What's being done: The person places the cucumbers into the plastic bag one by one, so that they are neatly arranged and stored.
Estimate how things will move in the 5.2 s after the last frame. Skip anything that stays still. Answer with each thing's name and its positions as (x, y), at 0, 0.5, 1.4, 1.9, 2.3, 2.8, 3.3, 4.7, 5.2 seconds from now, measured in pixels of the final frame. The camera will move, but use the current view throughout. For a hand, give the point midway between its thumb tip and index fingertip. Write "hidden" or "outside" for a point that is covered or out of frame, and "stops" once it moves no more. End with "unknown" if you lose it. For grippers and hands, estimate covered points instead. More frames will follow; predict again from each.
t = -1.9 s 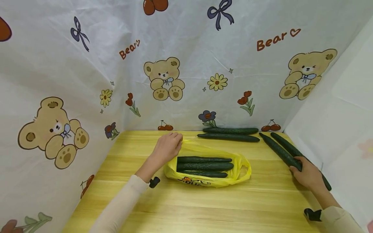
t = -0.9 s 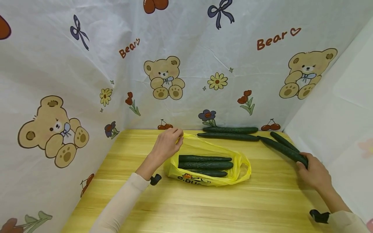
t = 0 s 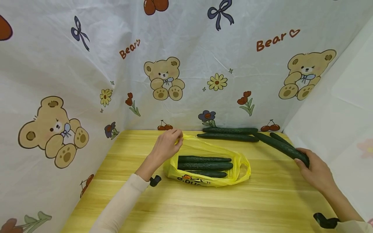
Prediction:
dark green cucumber: (282, 147) (274, 147) (243, 153) (221, 153) (207, 152) (199, 150) (197, 150) (203, 152) (203, 152)
right hand: (300, 154) (291, 153) (264, 157) (239, 155) (223, 153) (214, 149) (212, 149) (272, 144) (310, 156)

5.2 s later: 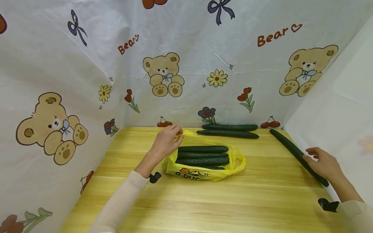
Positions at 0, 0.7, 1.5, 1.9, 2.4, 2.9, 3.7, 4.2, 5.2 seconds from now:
long dark green cucumber: (301, 156) (300, 157) (300, 156) (300, 153) (301, 150) (302, 150) (300, 147) (291, 144) (273, 148)
right hand: (310, 153) (312, 162) (311, 162) (313, 158) (317, 156) (318, 155) (318, 153) (309, 151) (293, 153)

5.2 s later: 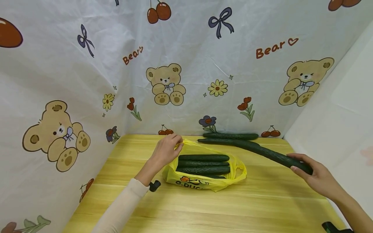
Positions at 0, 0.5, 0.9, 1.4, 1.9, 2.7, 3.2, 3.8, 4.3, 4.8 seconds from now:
long dark green cucumber: (273, 155) (262, 159) (252, 161) (228, 158) (214, 157) (201, 155) (198, 156) (199, 158) (202, 159) (203, 158)
right hand: (294, 162) (284, 164) (272, 164) (248, 160) (235, 158) (217, 154) (213, 155) (214, 157) (221, 152) (238, 143)

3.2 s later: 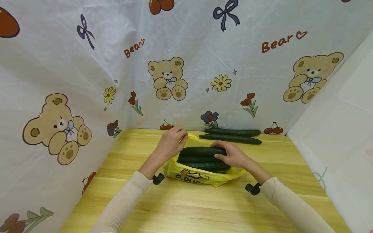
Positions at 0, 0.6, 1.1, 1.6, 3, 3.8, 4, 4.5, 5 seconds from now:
long dark green cucumber: (231, 138) (231, 138) (231, 138) (231, 138) (229, 138) (228, 135) (229, 135) (231, 136) (240, 137)
right hand: (215, 151) (216, 153) (223, 149) (241, 140) (249, 139) (249, 137) (249, 137) (251, 136) (262, 139)

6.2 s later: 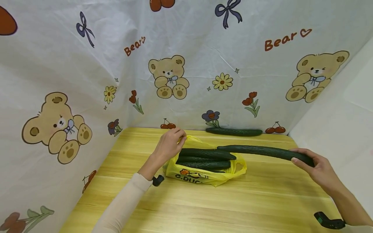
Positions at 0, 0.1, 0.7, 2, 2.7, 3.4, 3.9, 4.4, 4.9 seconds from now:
long dark green cucumber: (266, 151) (265, 152) (245, 152) (206, 155) (205, 159) (208, 161) stops
left hand: (188, 139) (188, 139) (189, 139) (189, 137) (189, 137) (187, 140) (182, 147) (180, 151) (179, 149)
right hand: (296, 156) (295, 156) (272, 155) (220, 154) (223, 156) (231, 149) (244, 142) (252, 135) (254, 133)

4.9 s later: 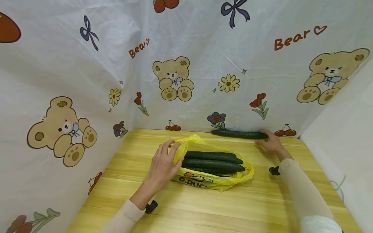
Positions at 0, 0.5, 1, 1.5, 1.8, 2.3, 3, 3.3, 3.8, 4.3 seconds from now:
bumpy dark green cucumber: (241, 135) (241, 137) (241, 139) (241, 140) (243, 141) (248, 145) (259, 148) (263, 152) (263, 159) (244, 164)
left hand: (184, 152) (185, 155) (185, 157) (187, 158) (186, 161) (187, 163) stops
right hand: (262, 136) (263, 139) (261, 142) (261, 144) (262, 145) (269, 148) (284, 152) (290, 155) (290, 161) (270, 164)

